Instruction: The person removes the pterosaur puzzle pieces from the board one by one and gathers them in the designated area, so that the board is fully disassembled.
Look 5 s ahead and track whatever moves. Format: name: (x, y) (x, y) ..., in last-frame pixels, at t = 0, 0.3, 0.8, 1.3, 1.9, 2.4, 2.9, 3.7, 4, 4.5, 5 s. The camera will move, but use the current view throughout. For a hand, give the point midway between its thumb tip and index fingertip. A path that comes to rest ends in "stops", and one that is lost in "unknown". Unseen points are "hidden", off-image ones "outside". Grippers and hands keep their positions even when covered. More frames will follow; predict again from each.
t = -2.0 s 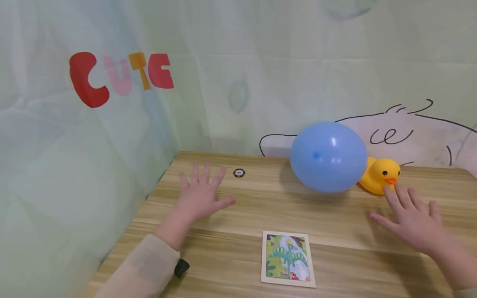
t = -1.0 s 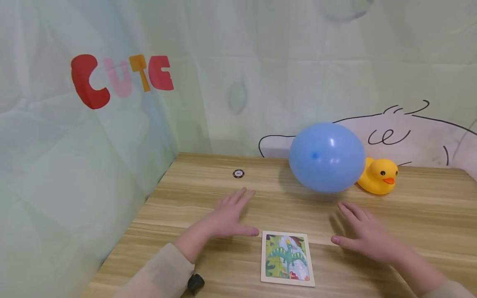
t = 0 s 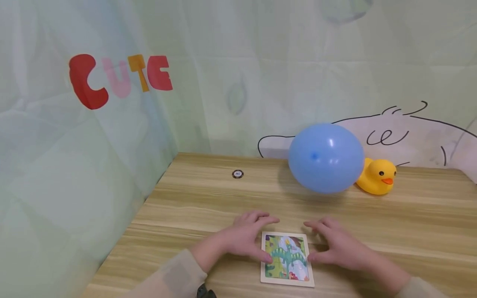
left hand: (267, 236) (271, 243) (275, 249) (275, 249) (275, 250) (275, 250) (275, 250) (278, 255) stops
right hand: (295, 238) (291, 243) (288, 247) stops

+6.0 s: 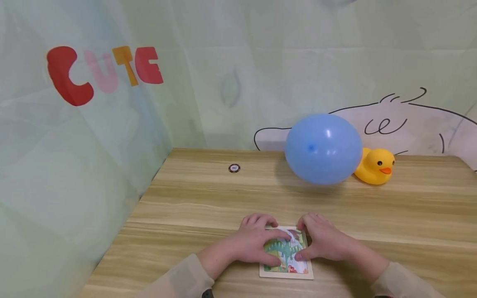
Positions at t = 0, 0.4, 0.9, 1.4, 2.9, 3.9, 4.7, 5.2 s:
brown, green and white puzzle piece: (296, 236) (296, 236) (296, 236) (296, 236) (295, 236) (294, 236) (323, 219) (342, 218)
right hand: (287, 241) (287, 241) (287, 241) (287, 240) (289, 237) (288, 235) (314, 218) (334, 215)

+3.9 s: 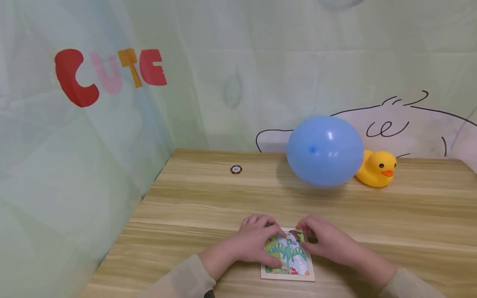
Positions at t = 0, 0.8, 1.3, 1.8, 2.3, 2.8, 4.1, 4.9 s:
brown, green and white puzzle piece: (296, 237) (324, 221) (344, 220) (365, 221) (373, 226) stops
right hand: (289, 236) (316, 219) (335, 217) (355, 218) (364, 224) (366, 225) (350, 220) (317, 226)

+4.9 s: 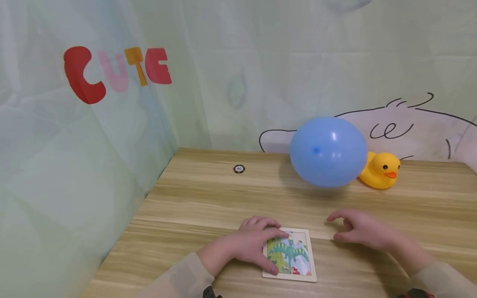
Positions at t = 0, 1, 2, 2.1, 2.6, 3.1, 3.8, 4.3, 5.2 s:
left hand: (275, 250) (278, 242) stops
right hand: (319, 227) (296, 244) (292, 250) stops

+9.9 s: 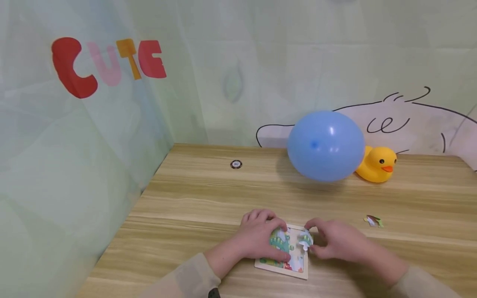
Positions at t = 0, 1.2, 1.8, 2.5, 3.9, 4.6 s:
teal and white wing puzzle piece: (305, 241) (349, 216) (353, 218) (355, 220) hidden (356, 220)
right hand: (297, 238) (339, 216) (341, 217) (344, 218) (316, 229) (297, 253)

